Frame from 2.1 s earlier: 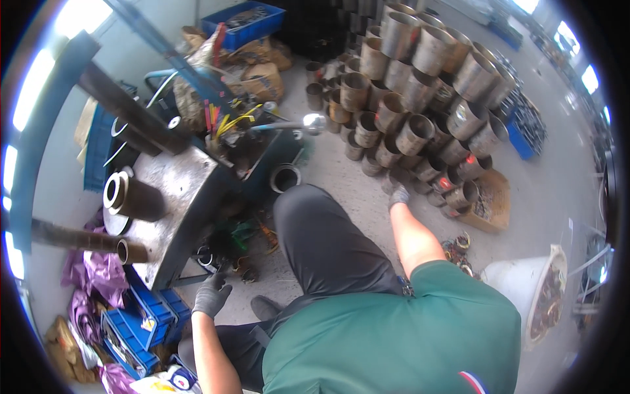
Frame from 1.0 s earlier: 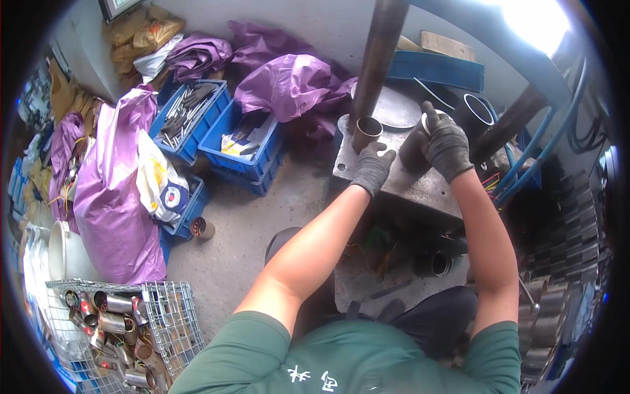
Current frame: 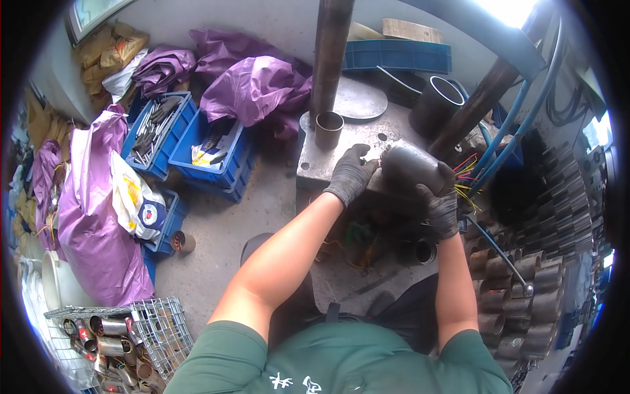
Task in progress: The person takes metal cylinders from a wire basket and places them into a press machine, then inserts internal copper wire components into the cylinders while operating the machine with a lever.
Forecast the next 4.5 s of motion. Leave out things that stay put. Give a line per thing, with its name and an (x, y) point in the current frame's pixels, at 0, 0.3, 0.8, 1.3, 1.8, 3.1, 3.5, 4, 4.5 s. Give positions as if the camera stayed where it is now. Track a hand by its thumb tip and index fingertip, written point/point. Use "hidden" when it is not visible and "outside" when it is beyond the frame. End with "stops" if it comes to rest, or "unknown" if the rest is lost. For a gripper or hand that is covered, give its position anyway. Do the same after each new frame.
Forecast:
wide thick-walled steel sleeve: (411, 167) (414, 181) (414, 183) (399, 173) (387, 157) (399, 138) (369, 121) stops
narrow thick-walled steel punch tube: (444, 177) hidden hidden hidden hidden (429, 168) (431, 162) stops
stator with copper windings: hidden (386, 162) (364, 160) (304, 155) (326, 160) (326, 160) (326, 160) (327, 162) (385, 192)
left hand: (376, 162)/(367, 148) (384, 170)/(384, 145) (359, 145)/(361, 137) (330, 162)/(332, 149) (407, 191)/(415, 169) (400, 153)/(402, 134) (384, 148)/(371, 115) (324, 177)/(319, 161) (365, 167)/(380, 174)
right hand: (418, 186)/(436, 162) (435, 189)/(437, 162) (434, 184)/(442, 161) (426, 167)/(435, 157) (432, 171)/(435, 164) (446, 177)/(454, 163) (438, 188)/(444, 176) (424, 212)/(420, 205) (403, 221)/(404, 196)

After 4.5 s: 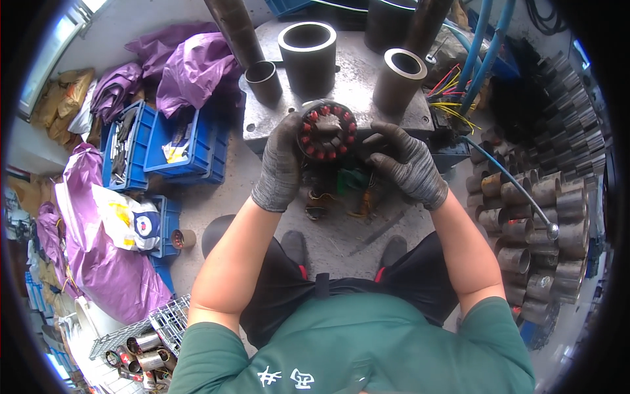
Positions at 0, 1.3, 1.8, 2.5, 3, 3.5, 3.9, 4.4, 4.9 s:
stator with copper windings: (326, 131) (363, 152) (352, 154) (360, 156) (439, 189) (437, 300) (427, 346) hidden hidden
left hand: (291, 108)/(328, 110) (360, 151)/(357, 138) (326, 131)/(349, 131) (324, 119)/(365, 140) (333, 126)/(335, 121) (340, 178)/(348, 171) (327, 182)/(332, 178) (318, 169)/(325, 161) (151, 265)/(145, 255)
right hand: (375, 159)/(370, 128) (369, 159)/(363, 133) (366, 176)/(366, 141) (377, 151)/(366, 148) (439, 196)/(445, 182) (436, 335)/(442, 335) (423, 348)/(428, 350) (431, 342)/(434, 340) (443, 204)/(442, 203)

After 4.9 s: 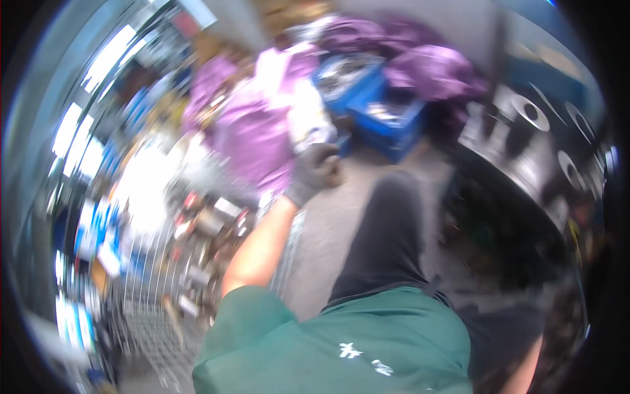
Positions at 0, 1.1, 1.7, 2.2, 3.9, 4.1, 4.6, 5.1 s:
shiny cylindrical motor housing: hidden (240, 332) (245, 337) hidden (512, 73) (525, 81) (527, 92) (526, 95)
left hand: (338, 158)/(340, 149) (220, 323)/(214, 324) (240, 332)/(235, 329) (247, 336)/(249, 332) (498, 53)/(498, 60) (522, 61)/(514, 62) (532, 86)/(519, 78) (550, 84)/(532, 64)
right hand: (520, 313)/(518, 313) (523, 248)/(521, 247) (525, 248)/(522, 245) (527, 258)/(523, 254) (486, 260)/(483, 247) (485, 260)/(485, 247) (484, 256)/(483, 243) (494, 257)/(491, 245)

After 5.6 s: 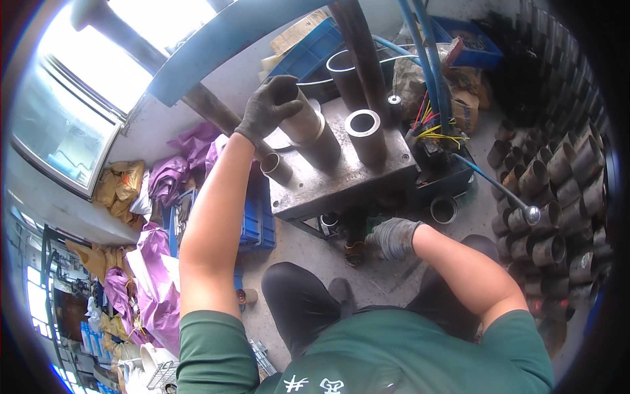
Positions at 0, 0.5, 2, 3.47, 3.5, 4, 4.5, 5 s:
narrow thick-walled steel punch tube: (366, 137) (366, 137) (345, 107) (267, 71) (268, 70) (269, 77) stops
blue lever with steel ball knob: (495, 181) (495, 181) (495, 181) hidden hidden (473, 172) (481, 194) (480, 179)
left hand: (299, 103)/(294, 82) (300, 84)/(287, 75) (386, 247)/(386, 233) (381, 247)/(385, 228) (377, 249)/(384, 227) (386, 248)/(385, 235) (380, 254)/(379, 241) (380, 251)/(380, 240)
right hand: (380, 255)/(369, 246) (379, 227)/(373, 214) (344, 120)/(368, 83) (269, 76)/(281, 46) (270, 76)/(283, 47) (492, 189)/(486, 165) (495, 257)/(499, 248) (502, 226)/(499, 213)

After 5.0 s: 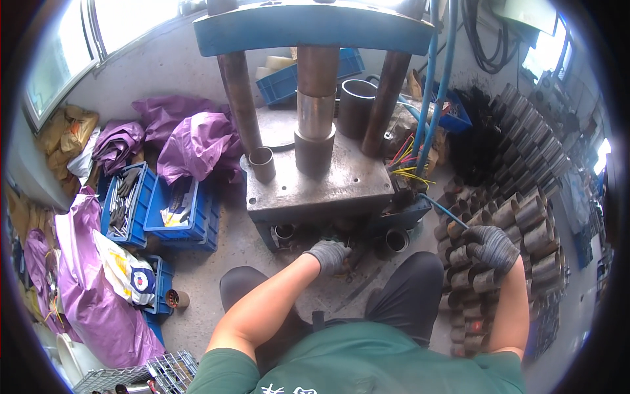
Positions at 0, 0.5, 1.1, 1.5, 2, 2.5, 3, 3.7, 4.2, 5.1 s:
small thin-walled steel tube: (262, 164) (262, 164) (262, 164) (261, 164) (255, 165) (265, 138) (309, 52) (302, 32) (303, 33) (305, 44)
blue lever with steel ball knob: (450, 214) (445, 226) (456, 199) (460, 163) (463, 163) (466, 167) (469, 168) (469, 190) (452, 229) (451, 228)
left hand: (345, 267)/(344, 257) (351, 271)/(346, 261) (350, 256)/(351, 241) (266, 166)/(235, 155) (270, 173)/(244, 164) (275, 141)/(264, 126) (327, 60)/(317, 46) (323, 38)/(304, 35) (328, 44)/(296, 43) (328, 54)/(295, 51)
right hand: (469, 248)/(466, 240) (457, 274)/(456, 269) (484, 192)/(484, 181) (481, 100)/(487, 91) (477, 110)/(476, 108) (463, 104)/(471, 120) (473, 118)/(473, 120) (472, 165)/(474, 151) (445, 277)/(453, 280) (448, 276)/(456, 278)

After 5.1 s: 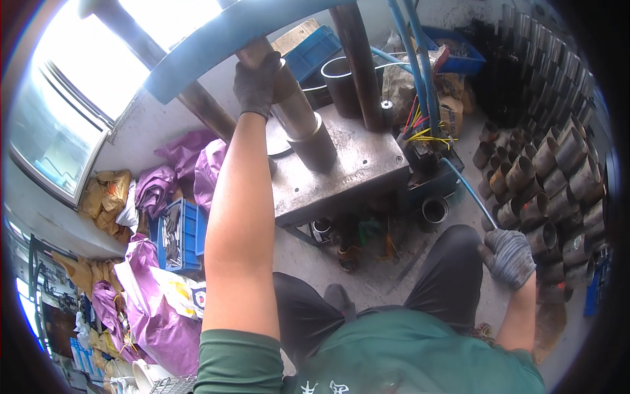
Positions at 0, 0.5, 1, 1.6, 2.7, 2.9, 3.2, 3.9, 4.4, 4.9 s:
small thin-walled steel tube: (256, 55) (258, 61) (262, 66) (271, 71) (272, 81) (271, 82) (275, 83) stops
blue lever with steel ball knob: (471, 194) (471, 194) (471, 193) (476, 182) stops
left hand: (279, 55)/(254, 63) (283, 61)/(258, 67) (287, 68)/(261, 74) (293, 71)/(269, 75) (281, 76)/(269, 79) (260, 72)/(265, 78) (269, 76)/(268, 78) (281, 81)/(267, 74) (284, 83)/(268, 74) (287, 85)/(281, 80)
right hand: (481, 249)/(492, 250) (482, 249)/(493, 249) (482, 248)/(492, 249) (492, 231)/(497, 226) (489, 239)/(493, 232) (489, 227)/(491, 222) (492, 228)/(491, 222) (490, 235)/(490, 223) (492, 238)/(492, 229) (491, 235)/(495, 231)

